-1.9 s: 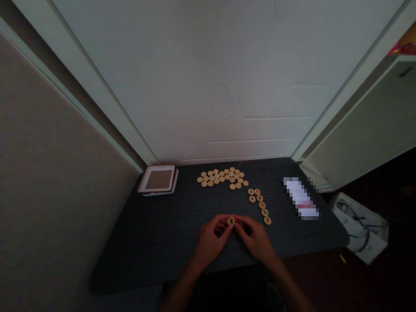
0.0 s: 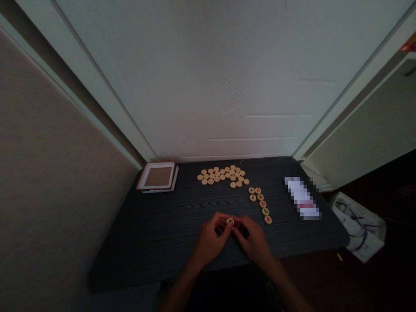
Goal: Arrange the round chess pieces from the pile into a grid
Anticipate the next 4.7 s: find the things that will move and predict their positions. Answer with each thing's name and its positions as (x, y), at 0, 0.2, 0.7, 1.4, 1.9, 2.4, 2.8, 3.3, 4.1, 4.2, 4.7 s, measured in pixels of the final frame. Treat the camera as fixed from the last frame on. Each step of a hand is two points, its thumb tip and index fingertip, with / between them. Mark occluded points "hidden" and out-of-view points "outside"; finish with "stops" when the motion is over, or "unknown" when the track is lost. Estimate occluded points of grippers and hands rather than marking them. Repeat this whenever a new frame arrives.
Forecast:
round wooden chess piece with black character: (230, 222) (232, 224) (231, 221) (233, 226) (233, 223) (239, 217) (252, 208) (255, 205) stops
left hand: (232, 223)/(233, 221) (231, 222)/(232, 223) (232, 222)/(234, 220) (232, 225)/(234, 225) (233, 221)/(234, 222) (239, 224)/(245, 220) (250, 215)/(259, 212) (253, 211)/(260, 210) (253, 208)/(257, 207) stops
right hand: (233, 229)/(229, 219) (233, 230)/(228, 221) (234, 227)/(229, 218) (277, 227)/(273, 221) (278, 221)/(274, 215) (267, 226)/(268, 205) stops

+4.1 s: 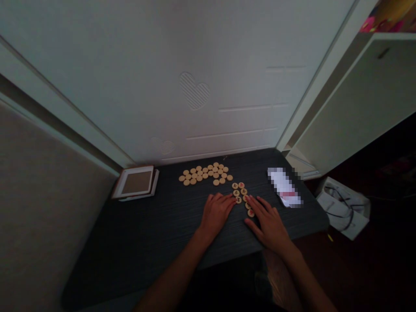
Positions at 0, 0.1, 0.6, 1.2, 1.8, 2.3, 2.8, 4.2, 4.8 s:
round wooden chess piece with red character: (216, 182) (216, 182) (216, 182) (216, 182) (216, 182) (216, 184) (215, 209) (216, 218) (218, 221)
left hand: (235, 204)/(239, 203) (235, 204)/(240, 202) (236, 204)/(239, 201) (226, 202)/(229, 201) (217, 188)/(219, 185) (216, 188)/(218, 186) (214, 214)/(218, 208) (218, 222)/(221, 212) (217, 217)/(219, 213)
right hand: (248, 220)/(247, 199) (248, 220)/(247, 199) (248, 219)/(247, 199) (251, 221)/(250, 206) (253, 219)/(252, 211) (252, 220)/(252, 208) (249, 223)/(247, 214) (220, 224)/(215, 216) (219, 224)/(216, 217)

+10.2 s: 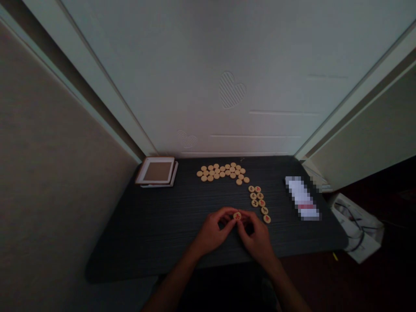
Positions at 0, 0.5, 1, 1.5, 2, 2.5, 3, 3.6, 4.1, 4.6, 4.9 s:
right hand: (239, 222)/(238, 213) (241, 219)/(238, 216) (243, 219)/(238, 215) (243, 220)/(237, 215) (240, 222)/(234, 216) (241, 220)/(236, 213) (241, 219)/(238, 214) (238, 219)/(238, 216) (242, 218)/(238, 213) (275, 215)/(273, 208) (273, 215)/(271, 207)

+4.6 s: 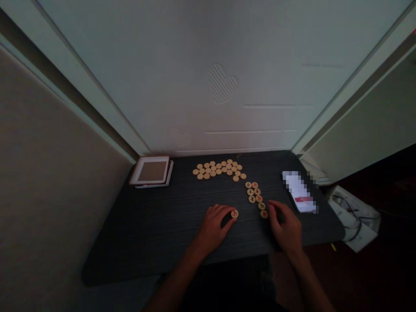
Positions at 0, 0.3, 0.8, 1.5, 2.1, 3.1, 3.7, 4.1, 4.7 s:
round wooden chess piece with red character: (234, 214) (237, 215) (250, 211) (254, 207) stops
round wooden chess piece: (219, 172) (219, 172) (219, 172) (219, 172) (219, 172) (220, 172) (225, 210) (224, 227) (222, 214)
left hand: (235, 219)/(237, 212) (237, 219)/(241, 212) (251, 216)/(253, 213) (253, 212)/(257, 208) (253, 212)/(258, 208) (223, 183)/(224, 173) (224, 217)/(230, 215) (221, 233)/(227, 233) (221, 219)/(227, 215)
right hand: (272, 210)/(270, 204) (271, 210)/(269, 203) (268, 214)/(265, 206) (267, 214)/(264, 207) (267, 213)/(264, 208) (274, 209)/(269, 205) (279, 213)/(274, 208) (242, 230)/(234, 226) (229, 217)/(224, 214)

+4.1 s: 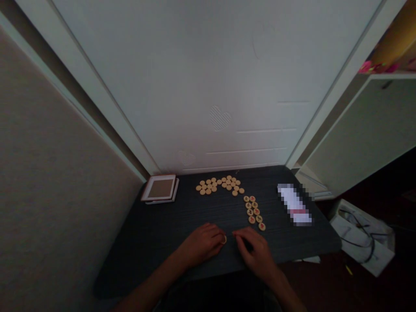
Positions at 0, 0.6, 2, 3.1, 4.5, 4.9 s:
round wooden chess piece: (224, 239) (222, 226) (224, 225) (221, 223) (222, 225) (223, 227)
left hand: (221, 244)/(226, 244) (221, 230)/(226, 226) (223, 231)/(227, 224) (222, 227)/(223, 222) (222, 231)/(222, 225) (224, 232)/(225, 227)
right hand: (239, 240)/(232, 236) (227, 228)/(223, 225) stops

